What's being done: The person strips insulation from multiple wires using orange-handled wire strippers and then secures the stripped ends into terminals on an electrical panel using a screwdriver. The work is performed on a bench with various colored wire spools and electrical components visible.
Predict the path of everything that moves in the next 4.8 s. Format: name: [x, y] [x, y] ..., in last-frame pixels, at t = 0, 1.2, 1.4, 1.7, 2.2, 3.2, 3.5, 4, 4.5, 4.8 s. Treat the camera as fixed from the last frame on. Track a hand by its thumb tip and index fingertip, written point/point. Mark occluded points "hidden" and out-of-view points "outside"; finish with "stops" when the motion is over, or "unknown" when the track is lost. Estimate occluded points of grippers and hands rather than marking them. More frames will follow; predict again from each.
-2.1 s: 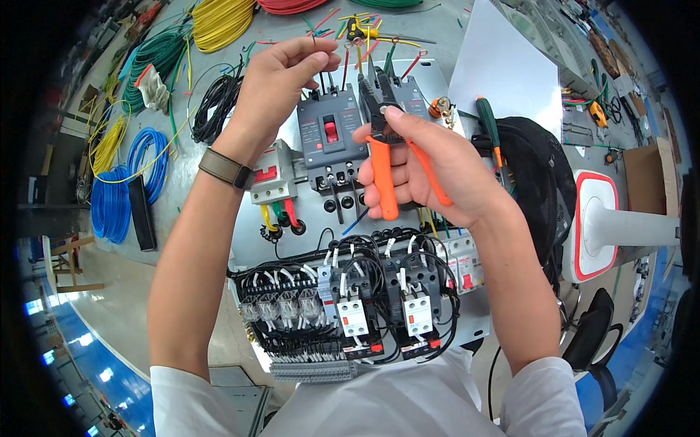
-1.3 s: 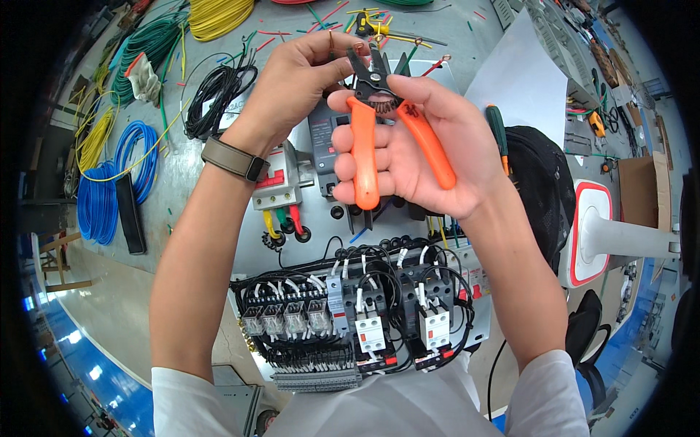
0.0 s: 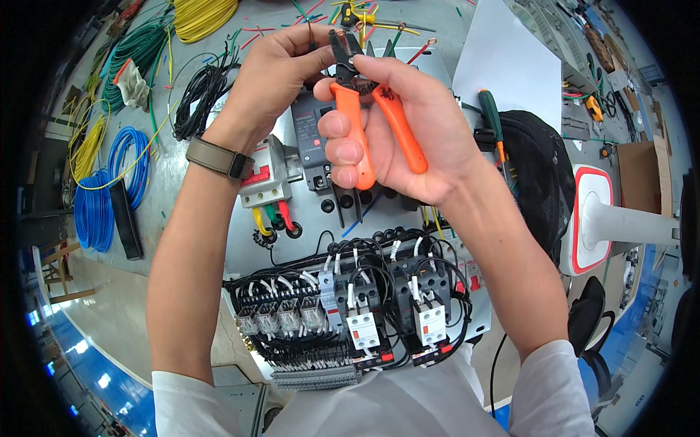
orange-handled wire strippers: [361, 93] [391, 62] [377, 66] [370, 67] [367, 65] [372, 72] [357, 61] [352, 61] stops
short green wire: [315, 52] [333, 63] [334, 63] [334, 64] [336, 67] [321, 55] [310, 60] stops
left hand: [338, 48]/[347, 41] [333, 40]/[345, 34] [334, 39]/[344, 32] [336, 38]/[346, 31] [337, 38]/[343, 31] [313, 45]/[333, 36] [300, 43]/[325, 44] stops
right hand: [369, 59]/[332, 93] [372, 71]/[404, 66] [360, 76]/[397, 61] [353, 76]/[393, 65] [345, 70]/[379, 84] [360, 73]/[362, 89] [347, 67]/[353, 80] [342, 70]/[349, 80] stops

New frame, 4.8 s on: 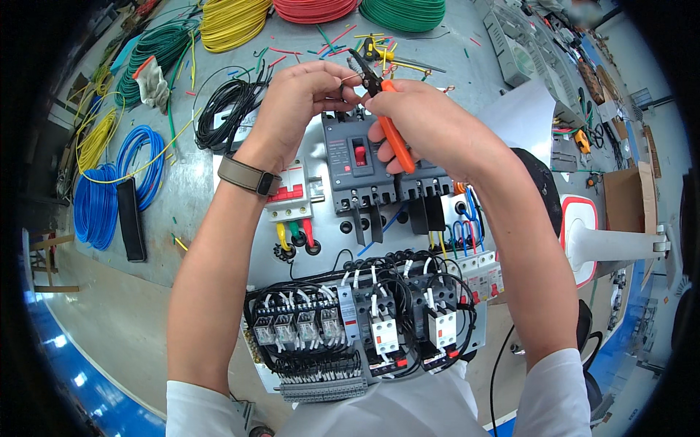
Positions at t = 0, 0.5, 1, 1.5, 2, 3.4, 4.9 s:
orange-handled wire strippers: [381, 97] [379, 97] [404, 125] [396, 127] [385, 132] [405, 118] [409, 118]
left hand: [335, 78]/[356, 80] [335, 78]/[356, 79] [331, 78]/[355, 79] [329, 75]/[353, 79] [325, 77]/[348, 83] [349, 76]/[365, 78] [352, 74]/[367, 76]
right hand: [378, 107]/[374, 117] [380, 106]/[374, 122] [414, 100]/[365, 118] [413, 104]/[358, 115] [399, 113]/[354, 118] [421, 86]/[378, 124] [416, 78]/[393, 120]

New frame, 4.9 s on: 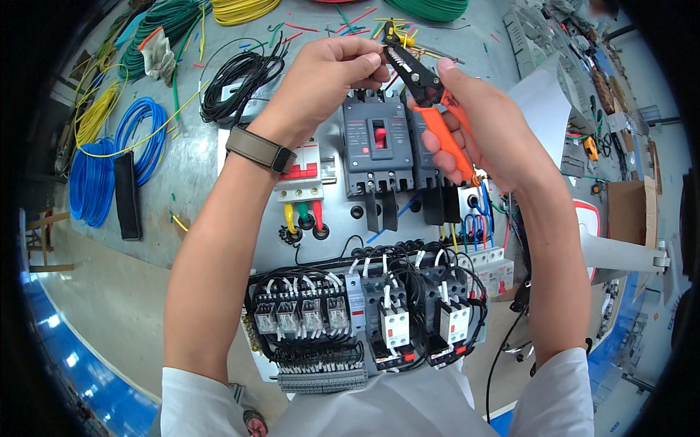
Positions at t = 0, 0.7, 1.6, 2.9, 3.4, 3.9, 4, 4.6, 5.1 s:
orange-handled wire strippers: [433, 105] [429, 103] [428, 101] [423, 107] [410, 103] [405, 103] [406, 104] [396, 111] [398, 106]
short green wire: [373, 71] [372, 70] hidden [367, 74] [364, 73] stops
right hand: [444, 65]/[416, 106] [443, 69]/[408, 107] [443, 75]/[402, 103] [440, 73]/[390, 108] [428, 66]/[376, 105] [427, 69]/[372, 105] [429, 69]/[372, 106] [419, 83]/[370, 118] [417, 82]/[365, 107]

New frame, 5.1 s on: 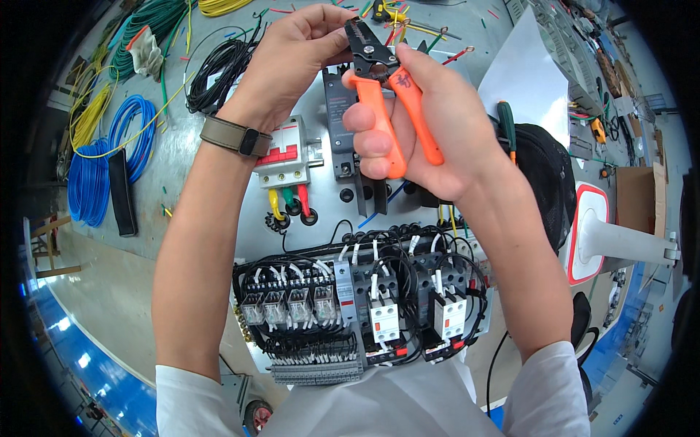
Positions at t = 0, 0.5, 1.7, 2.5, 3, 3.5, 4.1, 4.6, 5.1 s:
orange-handled wire strippers: [382, 79] [392, 73] [349, 79] [356, 82] [486, 135] [483, 186] [484, 188] [494, 174] [397, 74]
short yellow wire: hidden hidden hidden hidden [338, 58] [338, 58] [338, 58] [319, 43] [317, 40]
left hand: [353, 30]/[359, 25] [355, 31]/[361, 27] [355, 33]/[363, 28] [349, 29]/[359, 26] [351, 21]/[357, 22] [341, 22]/[349, 24] [319, 42]/[318, 30] [322, 40]/[332, 40] [329, 36]/[342, 30]
right hand: [401, 52]/[345, 82] [405, 54]/[371, 75] [354, 47]/[313, 67] [366, 47]/[326, 78] [502, 121]/[444, 117] [487, 183]/[451, 159] [481, 182]/[454, 159] [487, 168]/[446, 159] [379, 87]/[413, 95]

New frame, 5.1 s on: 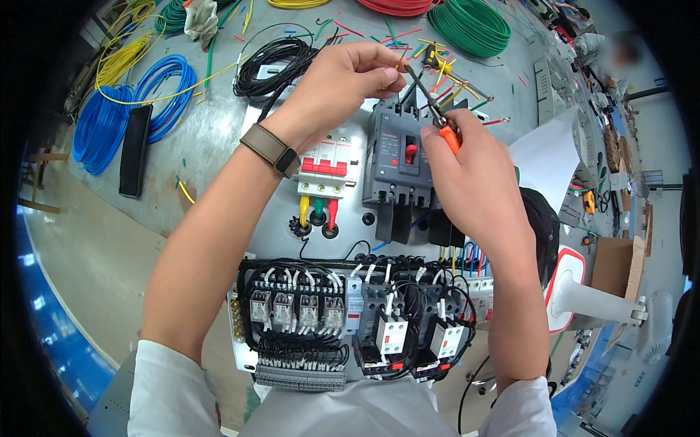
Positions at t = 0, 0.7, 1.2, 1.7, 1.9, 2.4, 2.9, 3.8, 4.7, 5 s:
orange-handled wire strippers: [445, 126] [448, 120] [437, 119] [419, 126] [437, 134] [438, 113] [422, 95] stops
left hand: [396, 72]/[406, 69] [408, 75]/[417, 71] [405, 74]/[411, 71] [401, 75]/[411, 72] [390, 73]/[407, 71] [376, 69]/[394, 74] stops
right hand: [430, 133]/[450, 146] [432, 126]/[458, 135] [415, 122]/[424, 152] [400, 119]/[396, 145] [424, 124]/[399, 148] [428, 121]/[417, 144] [410, 107]/[419, 126] stops

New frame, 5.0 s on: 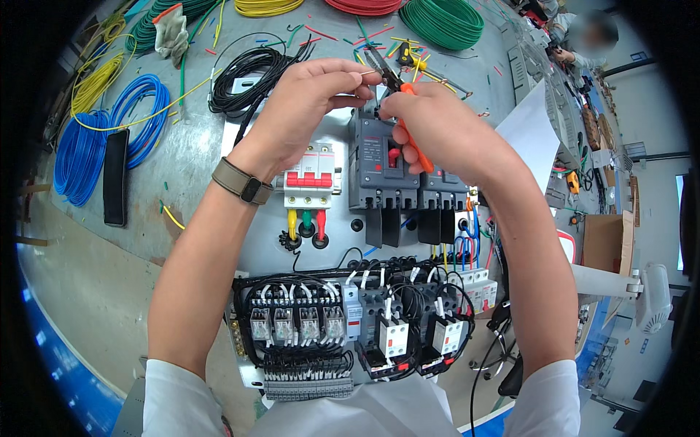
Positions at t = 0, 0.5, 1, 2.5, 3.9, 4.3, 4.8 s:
orange-handled wire strippers: [399, 96] [416, 125] [409, 126] [423, 128] [414, 130] [420, 125] [411, 125]
short yellow wire: [361, 78] [353, 82] [347, 83] [365, 81] [366, 79] [366, 79] [360, 77]
left hand: [357, 74]/[377, 76] [345, 71]/[371, 76] [340, 73]/[365, 77] [365, 78]/[379, 78] stops
right hand: [391, 107]/[396, 132] [429, 101]/[369, 122] [425, 107]/[365, 117] [435, 95]/[419, 140] [427, 94]/[402, 139] [438, 96]/[394, 130] [431, 92]/[392, 134]

